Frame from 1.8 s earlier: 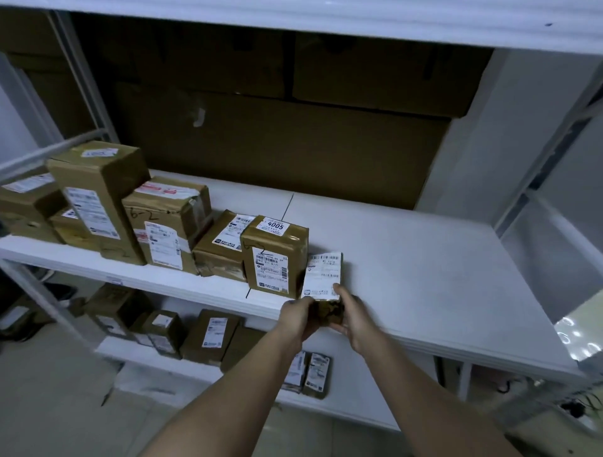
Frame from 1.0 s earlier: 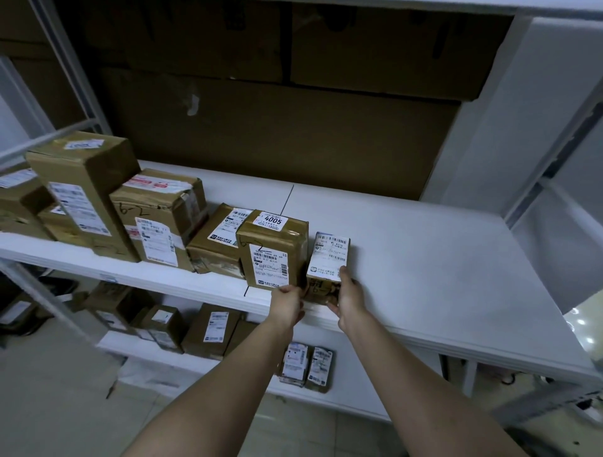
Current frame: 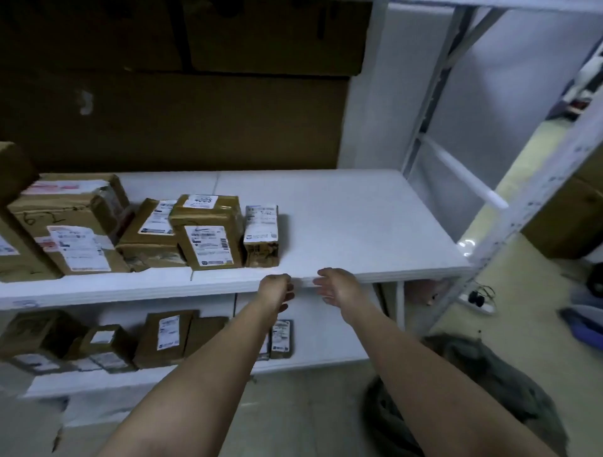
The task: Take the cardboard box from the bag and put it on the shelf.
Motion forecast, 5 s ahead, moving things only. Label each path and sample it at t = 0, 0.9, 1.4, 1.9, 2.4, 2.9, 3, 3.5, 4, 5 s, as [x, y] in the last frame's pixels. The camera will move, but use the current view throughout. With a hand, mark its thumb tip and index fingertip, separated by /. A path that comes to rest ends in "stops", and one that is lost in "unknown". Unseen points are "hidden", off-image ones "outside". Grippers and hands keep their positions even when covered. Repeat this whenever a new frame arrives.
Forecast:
tall cardboard box marked 6-1: hidden [469, 424] [469, 424] [469, 424] [472, 436] [461, 432] [459, 434] [459, 425] [461, 409] [506, 394]
left hand: [289, 277]/[293, 280] [479, 360]/[486, 365] [442, 420]/[438, 420] [450, 452]/[444, 436] [436, 456]/[428, 423] [434, 451]/outside [434, 449]/[426, 448] outside/[420, 449] [431, 390]/[416, 385] [459, 401]/[448, 391]
right hand: [322, 273]/[317, 275] [495, 366]/[492, 375] [452, 423]/[453, 424] [458, 454]/[466, 446] outside/[451, 441] [428, 448]/[424, 424] [428, 455]/[422, 428] [435, 432]/[441, 407] [463, 386]/[476, 385] [472, 372]/[459, 375]

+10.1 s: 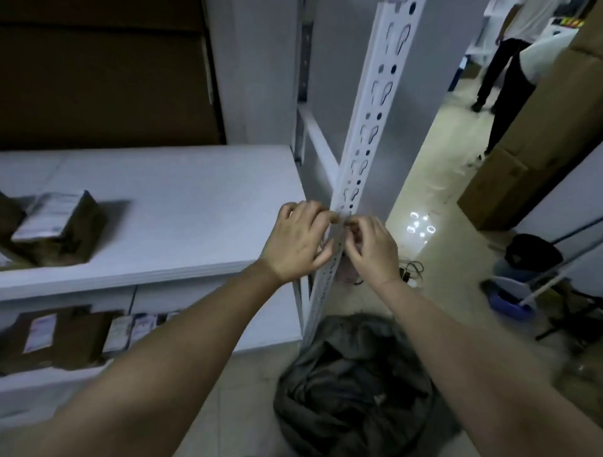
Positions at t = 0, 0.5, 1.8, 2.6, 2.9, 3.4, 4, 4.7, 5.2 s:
long cardboard box marked 6-2: hidden hidden hidden hidden hidden hidden [449, 410] [453, 431] [428, 414]
gray-green woven bag: [358, 386] [358, 386] [377, 393] [389, 399] [397, 394] [405, 395] [415, 409] [410, 411] [410, 411]
left hand: [328, 238]/[329, 220] [342, 389]/[339, 368] [407, 438]/[411, 419] [393, 403]/[404, 392] [395, 392]/[406, 383] [394, 340]/[403, 332] [429, 384]/[445, 378] [453, 441]/[443, 429] [437, 416]/[438, 427]
right hand: [349, 232]/[350, 226] [382, 386]/[385, 382] [439, 407]/[446, 398] [439, 373]/[444, 394] [448, 356]/[445, 351] [437, 352]/[438, 353] [444, 418]/[455, 425] [461, 437]/[473, 433] [441, 414]/[437, 418]

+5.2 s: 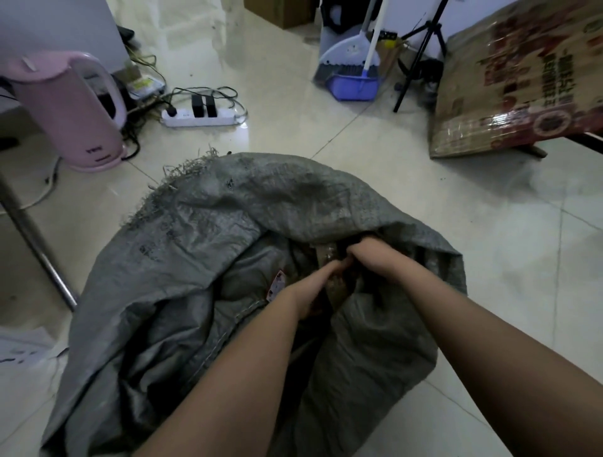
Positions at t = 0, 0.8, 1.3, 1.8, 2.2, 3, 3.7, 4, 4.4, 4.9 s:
long cardboard box marked 6-2: [334, 269] [316, 289] [297, 281] [271, 258] [277, 269] [139, 218] [75, 277] [48, 312] outside hidden
gray-green woven bag: [259, 297] [259, 297] [259, 297] [219, 305] [208, 306] hidden hidden hidden hidden hidden
left hand: [348, 259]/[360, 276] [320, 259]/[265, 273] [273, 278]/[258, 277] [247, 269]/[226, 255] [226, 264]/[210, 263] [45, 218]/[98, 242] outside/[10, 339] outside outside unknown
right hand: [353, 250]/[350, 262] [330, 287]/[332, 243] [316, 276]/[318, 262] [256, 264]/[266, 211] [249, 275]/[257, 206] [140, 112]/[184, 102] [155, 166]/[171, 193] [129, 221]/[157, 245] [43, 258]/[107, 289] unknown

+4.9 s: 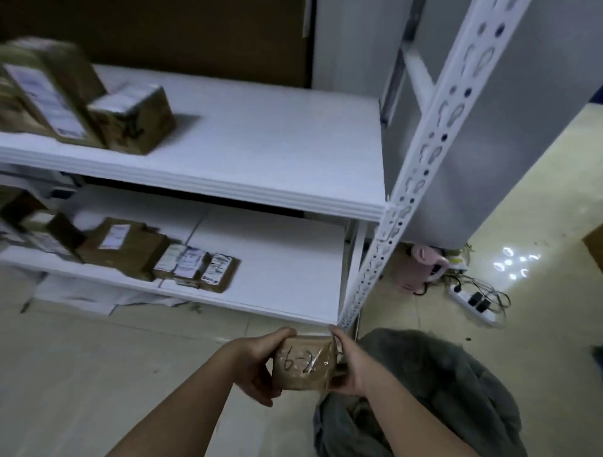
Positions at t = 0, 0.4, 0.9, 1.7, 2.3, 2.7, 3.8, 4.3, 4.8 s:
long cardboard box marked 6-2: [306, 361] [213, 302] [81, 167] [172, 112] [167, 118] [155, 109] [166, 99] stops
left hand: [299, 335]/[287, 374] [193, 259]/[182, 328] outside/[37, 194] [131, 112]/[133, 140] [134, 136]/[139, 152] [126, 132]/[134, 149] [105, 84]/[107, 84] [131, 107]/[141, 93] [123, 101]/[137, 89]
right hand: [323, 325]/[315, 352] [240, 250]/[241, 283] [112, 94]/[109, 145] [174, 103]/[192, 110] [166, 123]/[187, 124] [150, 128]/[174, 131] [165, 112]/[193, 121] [179, 112]/[193, 121] [180, 114]/[197, 131]

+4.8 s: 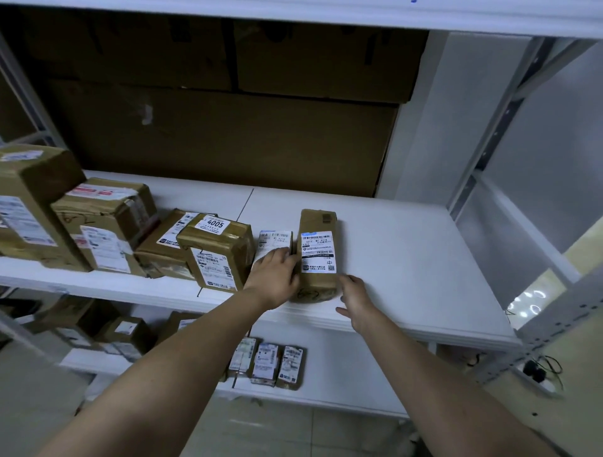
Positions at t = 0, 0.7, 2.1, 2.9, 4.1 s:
left hand: [297, 272]/[298, 253] [484, 339]/[473, 337] outside outside [541, 446]/[558, 438]
right hand: [337, 274]/[340, 279] [532, 377]/[523, 381] outside outside outside

